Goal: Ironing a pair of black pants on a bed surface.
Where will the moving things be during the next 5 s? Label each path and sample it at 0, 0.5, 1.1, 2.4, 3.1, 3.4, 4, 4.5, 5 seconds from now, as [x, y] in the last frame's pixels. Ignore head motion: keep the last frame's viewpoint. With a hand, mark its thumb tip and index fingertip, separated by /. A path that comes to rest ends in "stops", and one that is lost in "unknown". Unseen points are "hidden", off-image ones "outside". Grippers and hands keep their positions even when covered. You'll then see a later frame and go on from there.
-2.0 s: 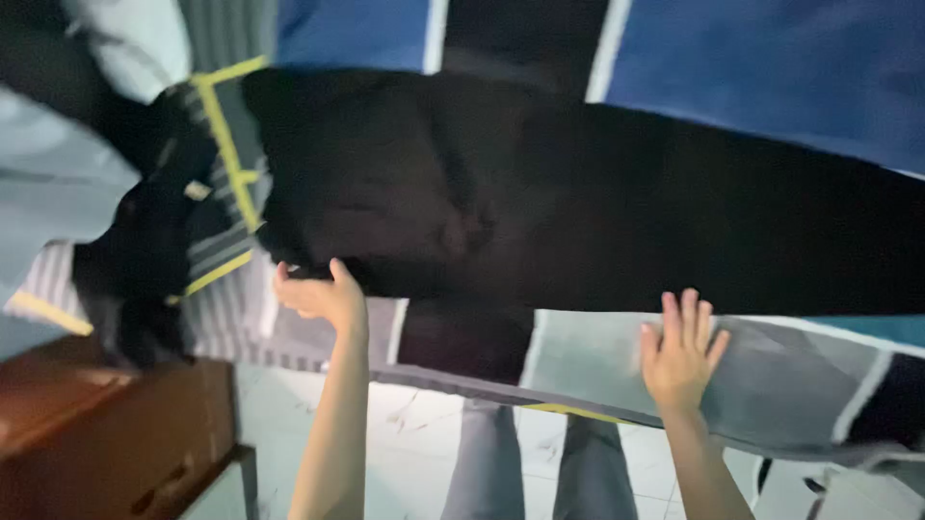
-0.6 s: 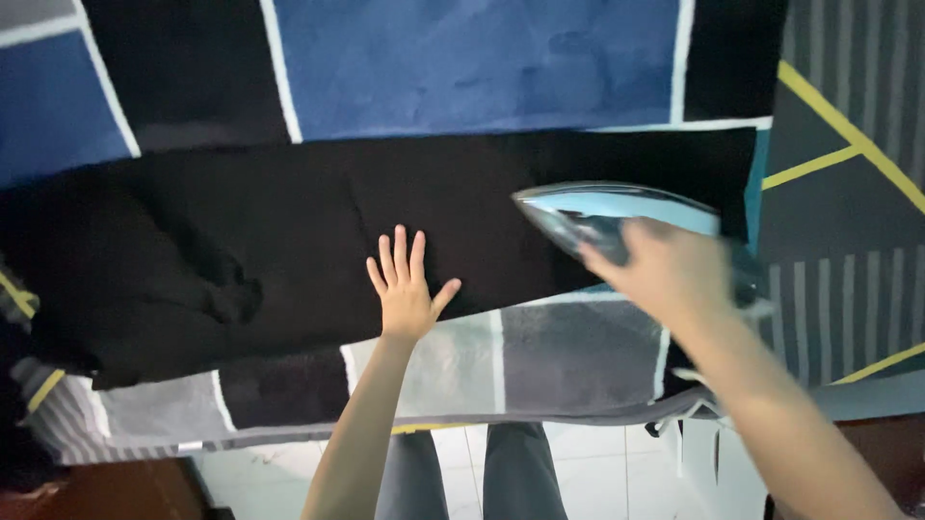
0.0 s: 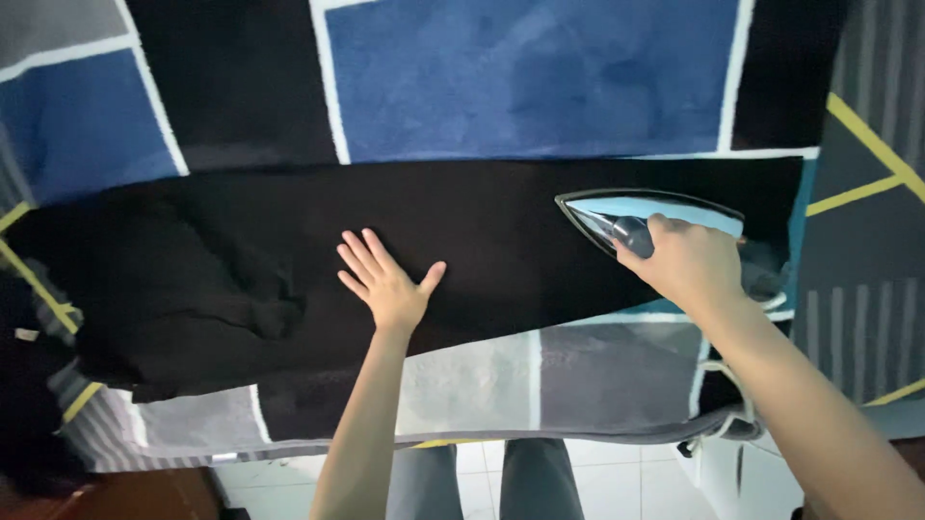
light blue and grey clothes iron: [669, 238] [650, 212] [585, 206] [774, 252] [718, 237] [624, 247] [556, 277] [587, 292] [498, 322]
left hand: [443, 264]/[360, 233] [444, 262]/[362, 230] [437, 261]/[354, 228] [438, 254]/[357, 221] [436, 256]/[354, 223] [431, 257]/[348, 226] [397, 293]/[349, 259] [331, 331]/[254, 327] [337, 330]/[258, 322]
right hand: [614, 243]/[659, 238] [595, 212]/[640, 205] [536, 217]/[567, 209] [775, 229]/[819, 251] [664, 260]/[712, 257] [568, 283]/[599, 262] [509, 312]/[542, 293] [553, 317]/[588, 308] [461, 351]/[493, 345]

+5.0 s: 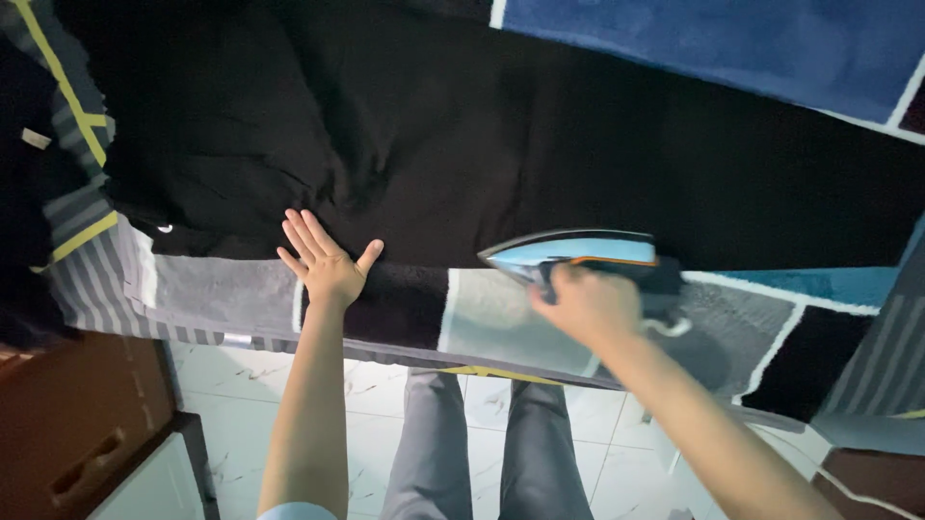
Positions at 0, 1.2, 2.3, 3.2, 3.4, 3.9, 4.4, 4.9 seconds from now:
light blue and grey clothes iron: [581, 266] [685, 249] [686, 227] [617, 126] [564, 96] [645, 145] [587, 131] [565, 138]
left hand: [382, 244]/[297, 215] [381, 246]/[299, 219] [378, 133]/[356, 72] [389, 130]/[357, 65] stops
right hand: [532, 289]/[568, 290] [643, 255]/[686, 249] [648, 222]/[696, 229] [565, 119]/[610, 129] [511, 78]/[554, 91] [608, 135]/[656, 146] [538, 118]/[575, 127] [507, 133]/[547, 135]

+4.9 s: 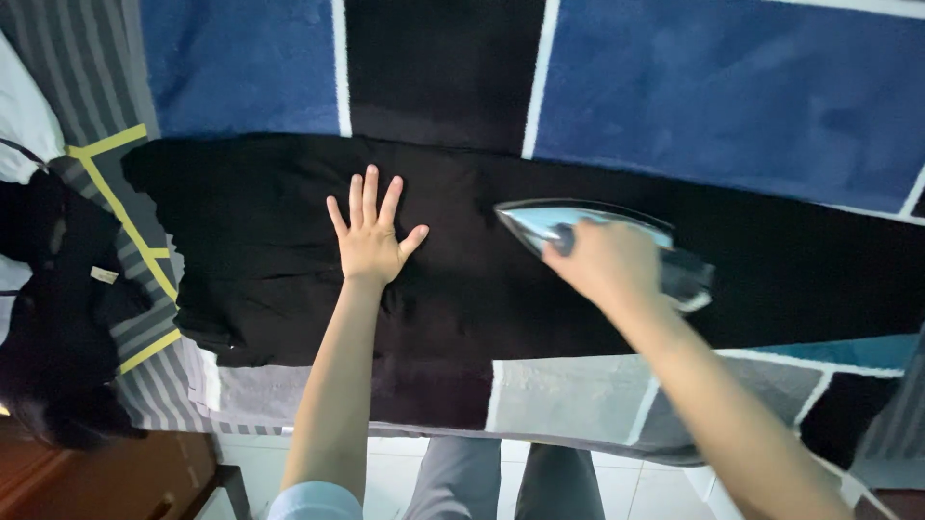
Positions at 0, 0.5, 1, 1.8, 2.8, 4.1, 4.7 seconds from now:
light blue and grey clothes iron: [600, 247] [666, 294] [581, 282] [590, 221] [505, 206] [586, 269] [483, 230]
black pants: [513, 259] [513, 259] [513, 259] [522, 258] [510, 259] [508, 262] [488, 242]
left hand: [427, 228]/[395, 178] [426, 228]/[393, 175] [425, 224]/[392, 172] [452, 150]/[445, 144] [328, 147]/[318, 138] [182, 231]/[105, 208] [217, 266]/[185, 268]
right hand: [546, 244]/[582, 241] [626, 312]/[661, 301] [529, 292]/[560, 291] [532, 214]/[575, 217] [449, 208]/[488, 201] [554, 264]/[593, 260] [445, 226]/[487, 221]

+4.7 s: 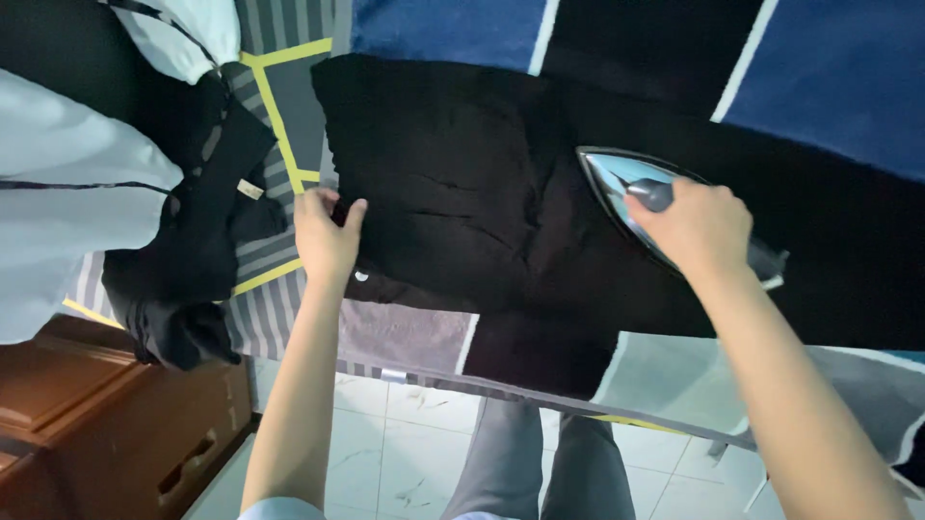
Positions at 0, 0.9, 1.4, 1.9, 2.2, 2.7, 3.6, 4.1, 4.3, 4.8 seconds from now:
light blue and grey clothes iron: [668, 209] [635, 208] [681, 240] [628, 227] [664, 244] [589, 243] [663, 303] [622, 305] [564, 301] [583, 316]
black pants: [658, 224] [635, 221] [643, 223] [641, 217] [638, 214] [642, 218] [641, 218] [635, 216] [636, 214] [642, 226]
left hand: [362, 202]/[331, 199] [329, 245]/[326, 240] [341, 252]/[311, 250] [377, 248]/[380, 247] [371, 259]/[382, 249] [370, 251]/[382, 254] [424, 274]/[433, 291] [417, 270]/[422, 289] [412, 273]/[414, 291] [355, 258]/[365, 268]
right hand: [627, 199]/[669, 201] [598, 198]/[635, 194] [648, 233]/[688, 231] [592, 220]/[632, 219] [631, 237]/[670, 237] [543, 245]/[576, 237] [617, 310]/[646, 306] [572, 316]/[601, 309] [522, 326]/[547, 312] [544, 327]/[573, 322]

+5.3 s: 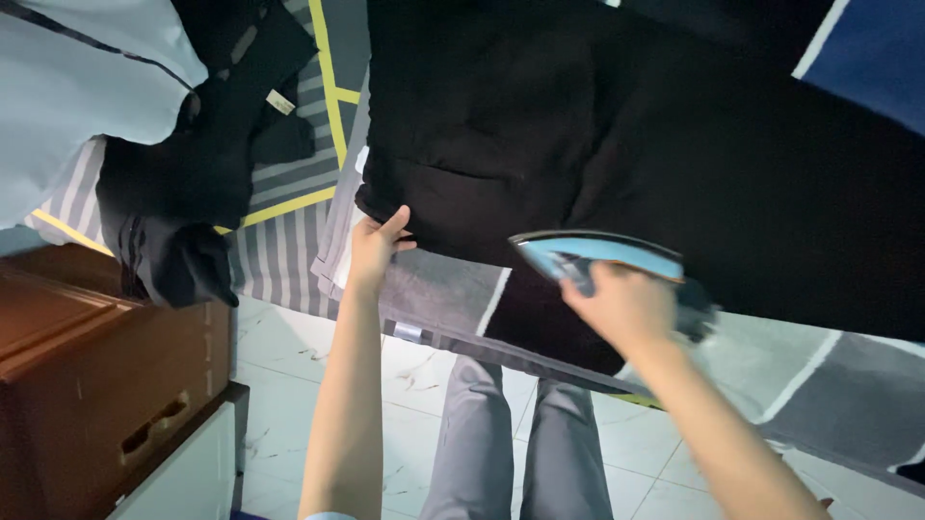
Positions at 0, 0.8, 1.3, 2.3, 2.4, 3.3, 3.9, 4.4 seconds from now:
light blue and grey clothes iron: [608, 273] [600, 232] [646, 236] [691, 205] [674, 198] [744, 170] [682, 127] [614, 89]
black pants: [708, 191] [710, 188] [719, 184] [729, 174] [730, 177] [750, 175] [746, 190] [756, 184]
left hand: [403, 207]/[407, 214] [404, 210]/[399, 206] [406, 193]/[376, 182] [415, 109]/[376, 79] [432, 73]/[391, 41] [435, 4]/outside [429, 20]/outside [444, 155]/[414, 120]
right hand: [567, 281]/[601, 280] [568, 219]/[599, 222] [616, 227]/[658, 235] [658, 198]/[701, 200] [636, 191]/[680, 189] [709, 170]/[751, 183] [649, 112]/[692, 121] [564, 87]/[603, 88]

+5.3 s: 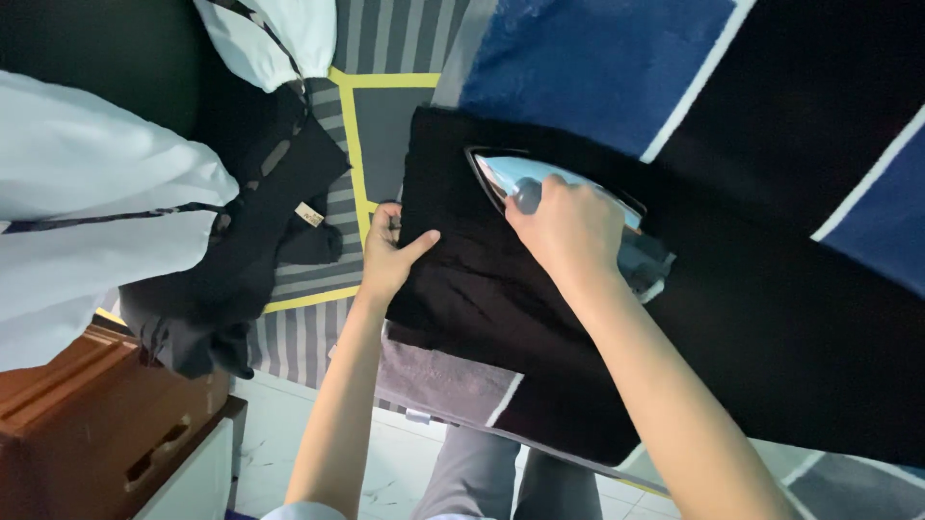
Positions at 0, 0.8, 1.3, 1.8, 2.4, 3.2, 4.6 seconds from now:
light blue and grey clothes iron: [564, 212] [570, 239] [730, 268] [554, 252] [629, 327] [580, 343] [659, 283]
black pants: [730, 328] [727, 332] [710, 313] [703, 310] [680, 320] [686, 315] [720, 311]
left hand: [436, 234]/[411, 214] [416, 216]/[411, 217] [404, 246]/[379, 222] [402, 292]/[385, 272] [398, 289]/[349, 280] [393, 286]/[389, 273] [486, 299]/[442, 251]
right hand: [512, 195]/[551, 203] [517, 239]/[551, 228] [699, 262]/[745, 264] [506, 247]/[538, 246] [597, 325]/[639, 319] [556, 341]/[593, 341] [646, 268]/[677, 279]

